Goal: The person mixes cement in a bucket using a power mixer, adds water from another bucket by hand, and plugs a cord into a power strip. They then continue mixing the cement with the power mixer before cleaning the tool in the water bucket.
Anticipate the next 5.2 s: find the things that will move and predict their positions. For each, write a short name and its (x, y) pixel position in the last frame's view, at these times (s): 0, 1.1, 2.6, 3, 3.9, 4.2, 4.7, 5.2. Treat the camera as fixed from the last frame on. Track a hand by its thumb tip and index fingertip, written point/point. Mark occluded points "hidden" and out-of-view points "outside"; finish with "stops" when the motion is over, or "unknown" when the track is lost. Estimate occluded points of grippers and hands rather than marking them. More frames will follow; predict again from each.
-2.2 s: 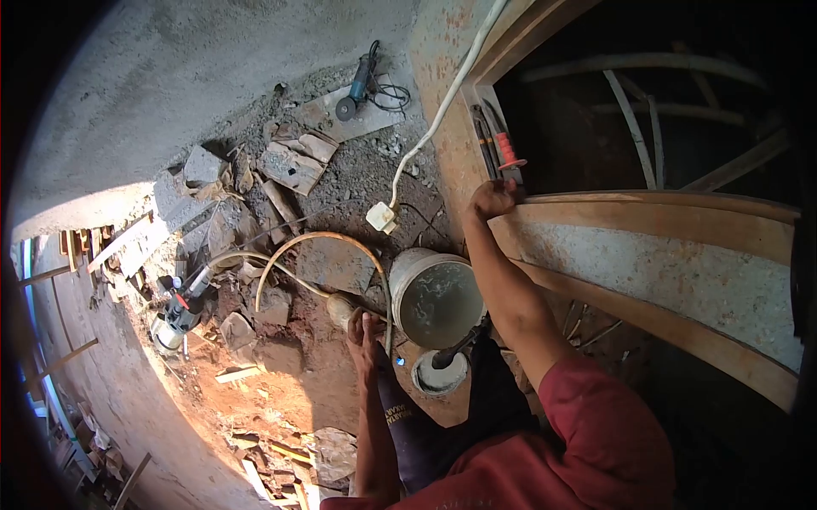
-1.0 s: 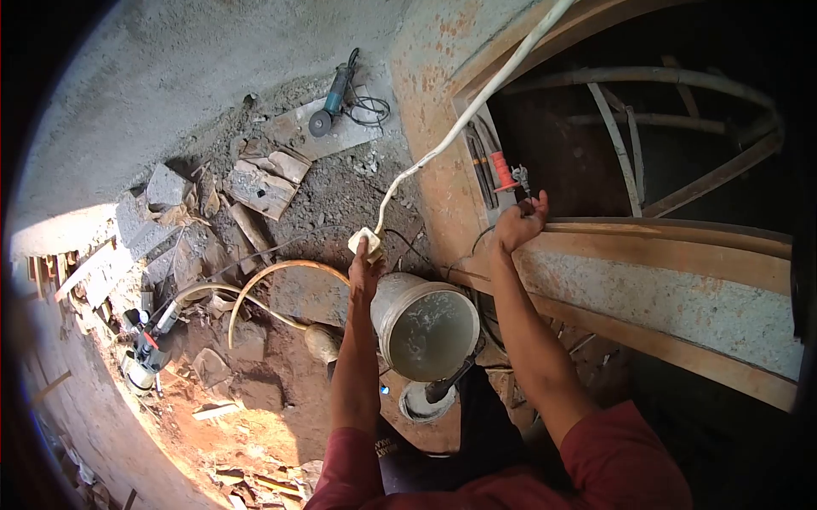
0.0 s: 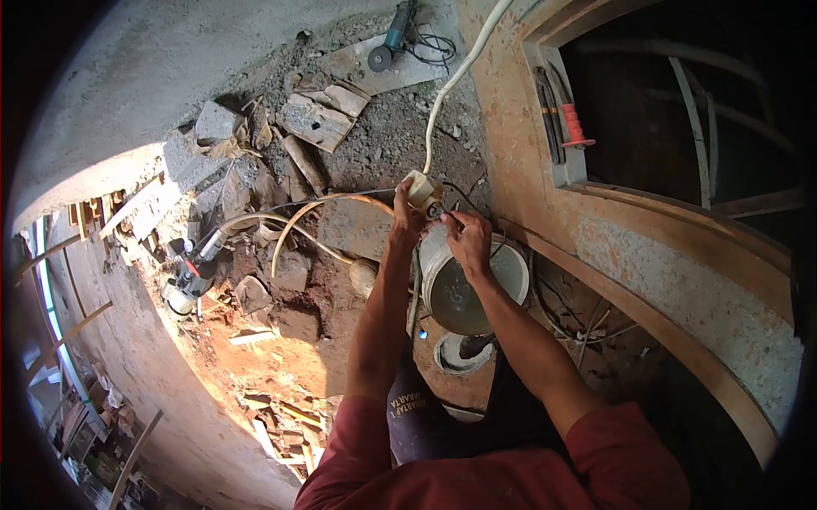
dark power mixer with paddle: (474, 346) (474, 346) (475, 384) (478, 417) (490, 410) (488, 403) (499, 401) (496, 402)
left hand: (406, 175)/(431, 189) (409, 175)/(435, 185) (526, 443)/(516, 443) (532, 431)/(522, 429) (538, 407)/(534, 413) (539, 405)/(536, 413) stops
right hand: (446, 215)/(452, 211) (437, 216)/(440, 199) (487, 375)/(479, 358) (489, 413)/(495, 398) (500, 405)/(494, 393) (498, 398)/(491, 387) (509, 393)/(498, 388) (503, 397)/(493, 390)

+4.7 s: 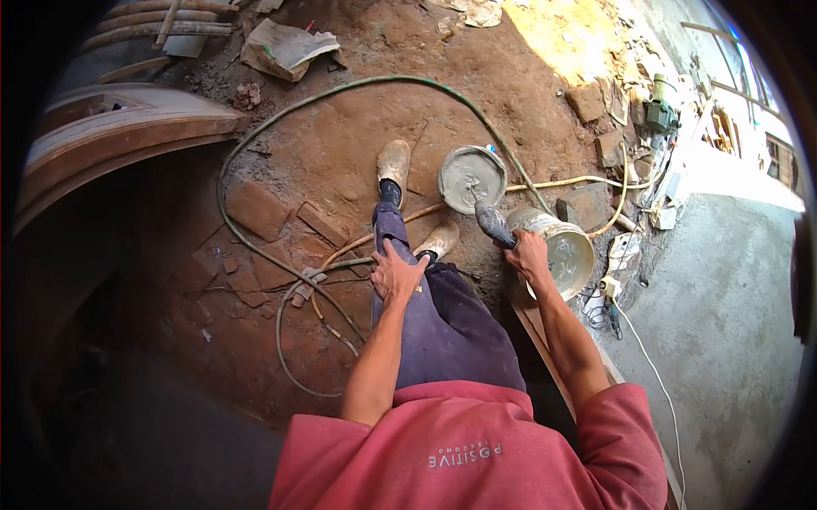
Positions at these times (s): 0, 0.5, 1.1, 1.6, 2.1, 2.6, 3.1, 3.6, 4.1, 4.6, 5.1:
dark power mixer with paddle: (493, 223) (499, 222) (504, 220) (500, 225) (511, 229) (517, 219) (518, 225) (504, 242) (518, 243) (529, 220) (513, 229)
left hand: (425, 257)/(382, 237) (425, 256)/(384, 238) (427, 257)/(385, 238) (426, 253)/(388, 235) (504, 195)/(514, 212) (515, 191)/(515, 201) (519, 197)/(516, 208) (502, 213)/(504, 224) (520, 216)/(520, 228) (531, 194)/(532, 206) (508, 199)/(511, 211)
right hand: (502, 244)/(514, 238) (507, 238)/(520, 234) (509, 236)/(522, 232) (506, 239)/(520, 236) (510, 243)/(527, 244) (513, 232)/(524, 235) (514, 243)/(525, 245) (502, 258)/(513, 260) (511, 256)/(521, 263) (523, 229)/(533, 238) (512, 246)/(519, 243)

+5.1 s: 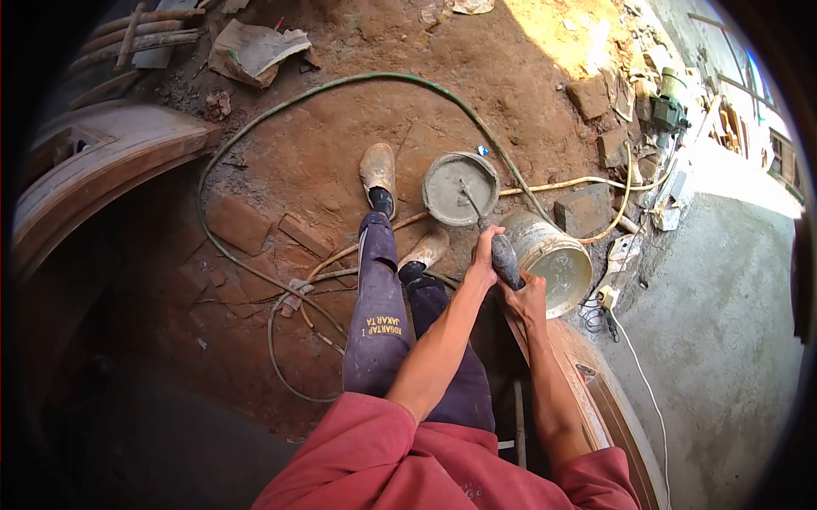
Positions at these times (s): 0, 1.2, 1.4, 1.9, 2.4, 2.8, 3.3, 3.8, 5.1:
right hand: (501, 277)/(509, 271) (493, 271)/(505, 274) (490, 265)/(504, 272) (487, 264)/(504, 265) (486, 270)/(501, 272) (486, 272)/(501, 274) unknown

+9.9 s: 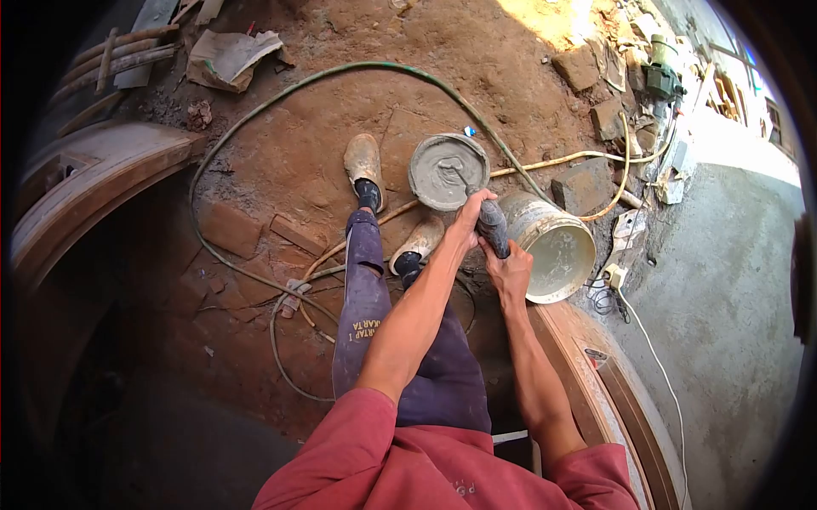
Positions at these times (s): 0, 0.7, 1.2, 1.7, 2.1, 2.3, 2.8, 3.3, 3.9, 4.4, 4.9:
dark power mixer with paddle: (492, 224) (503, 231) (502, 240) (501, 242) (499, 246) (497, 247) (492, 247) (485, 247) (477, 242) stops
left hand: (493, 190)/(493, 203) (505, 197)/(505, 211) (503, 207)/(503, 217) (500, 209)/(501, 219) (499, 213)/(499, 223) (497, 214)/(497, 224) (489, 212)/(490, 223) (483, 213)/(484, 225) (474, 207)/(477, 221) (472, 204)/(473, 217) (470, 201)/(472, 214)
right hand: (482, 237)/(500, 247) (496, 244)/(508, 250) (495, 252)/(508, 257) (494, 256)/(508, 263) (490, 261)/(504, 265) (490, 261)/(503, 261) (484, 260)/(499, 266) (478, 262)/(493, 266) (470, 258)/(486, 262) (466, 253)/(482, 258) (464, 252)/(480, 255)

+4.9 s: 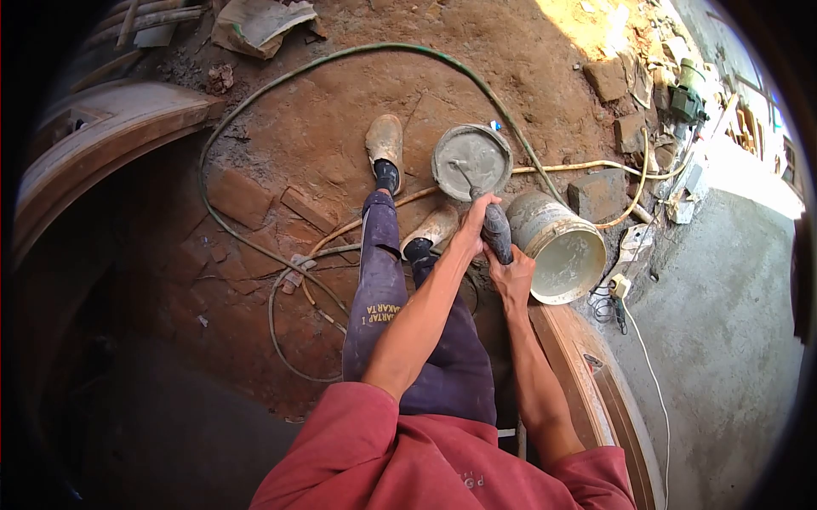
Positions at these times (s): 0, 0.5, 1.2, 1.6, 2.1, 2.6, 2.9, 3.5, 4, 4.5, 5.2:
dark power mixer with paddle: (497, 229) (499, 226) (502, 221) (508, 216) (515, 216) (524, 220) (524, 224) (525, 233) (522, 237) (511, 239) (505, 237)
left hand: (497, 194)/(496, 207) (497, 191)/(500, 207) (501, 185)/(504, 201) (510, 181)/(509, 193) (515, 181)/(514, 192) (524, 185)/(523, 198) (526, 188)/(525, 202) (529, 200)/(527, 211) (522, 204)/(522, 214) (512, 207)/(512, 216) (505, 204)/(505, 214)
right hand: (487, 243)/(501, 249) (488, 239)/(503, 246) (492, 233)/(508, 242) (497, 227)/(514, 239) (504, 227)/(520, 238) (513, 230)/(527, 240) (514, 233)/(528, 245) (517, 242)/(527, 249) (511, 251)/(525, 256) (504, 254)/(517, 261) (496, 251)/(511, 258)

